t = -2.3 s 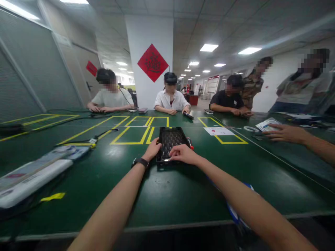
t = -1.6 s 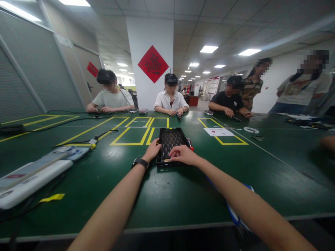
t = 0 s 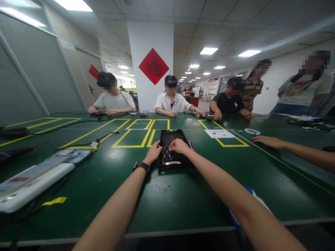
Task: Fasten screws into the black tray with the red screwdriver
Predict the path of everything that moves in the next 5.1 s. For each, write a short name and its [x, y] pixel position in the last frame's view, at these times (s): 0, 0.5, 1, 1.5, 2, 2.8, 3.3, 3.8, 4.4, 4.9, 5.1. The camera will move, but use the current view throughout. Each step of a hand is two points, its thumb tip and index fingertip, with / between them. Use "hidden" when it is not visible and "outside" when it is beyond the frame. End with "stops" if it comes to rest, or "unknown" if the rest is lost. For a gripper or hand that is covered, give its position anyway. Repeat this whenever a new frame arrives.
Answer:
red and black screwdriver: [190, 144] [190, 144] [190, 144] [190, 144] [192, 149] [195, 135] [182, 136] stops
left hand: [161, 148]/[161, 141] [161, 147]/[161, 141] [160, 148]/[162, 140] [161, 147]/[162, 141] [161, 148]/[161, 140] [166, 144]/[166, 138] [172, 151]/[173, 153] stops
right hand: [171, 150]/[171, 149] [165, 156]/[165, 155] [166, 163]/[165, 162] [167, 148]/[168, 149] [190, 146]/[194, 152] [199, 131]/[194, 133] [182, 138]/[179, 137] stops

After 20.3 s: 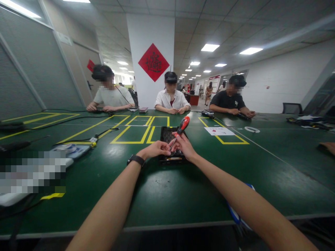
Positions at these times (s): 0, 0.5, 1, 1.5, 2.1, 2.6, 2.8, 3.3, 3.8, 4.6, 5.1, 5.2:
red and black screwdriver: [180, 130] [180, 130] [180, 130] [179, 129] [180, 130] [198, 131] [197, 141] hidden hidden [192, 140] stops
left hand: [170, 155]/[169, 153] [171, 154]/[169, 153] [170, 154]/[170, 154] [171, 154]/[169, 154] [171, 154]/[170, 153] [163, 138]/[162, 137] [163, 140]/[159, 135] [162, 143]/[164, 135] [162, 142]/[164, 136] [163, 141]/[165, 139] stops
right hand: [178, 136]/[174, 134] [178, 136]/[174, 134] [179, 135]/[175, 134] [179, 135]/[175, 134] [179, 135]/[176, 134] [196, 131]/[195, 135] [196, 142]/[199, 144] [182, 142]/[182, 142] [175, 144]/[176, 146] [178, 153]/[177, 152] stops

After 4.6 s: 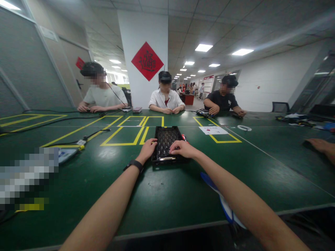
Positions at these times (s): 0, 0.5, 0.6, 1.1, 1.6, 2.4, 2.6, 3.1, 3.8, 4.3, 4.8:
red and black screwdriver: [185, 139] [185, 139] [185, 139] [185, 139] [185, 139] [187, 139] [187, 126] [179, 128] [177, 127] [180, 127] [176, 127]
left hand: [156, 142]/[158, 140] [157, 142]/[158, 140] [157, 142]/[158, 140] [157, 142]/[158, 140] [157, 142]/[158, 140] [172, 146]/[173, 146] [173, 146]/[173, 147] [173, 150]/[173, 151] [174, 150]/[174, 150] [174, 149]/[175, 148] [174, 150]/[172, 152]
right hand: [172, 153]/[170, 153] [171, 153]/[170, 155] [171, 154]/[170, 154] [173, 155]/[170, 154] [173, 155]/[170, 154] [188, 141]/[188, 146] [182, 133]/[179, 137] [175, 137]/[172, 138] [174, 139]/[171, 138] [176, 137]/[172, 133] [176, 137]/[172, 135]

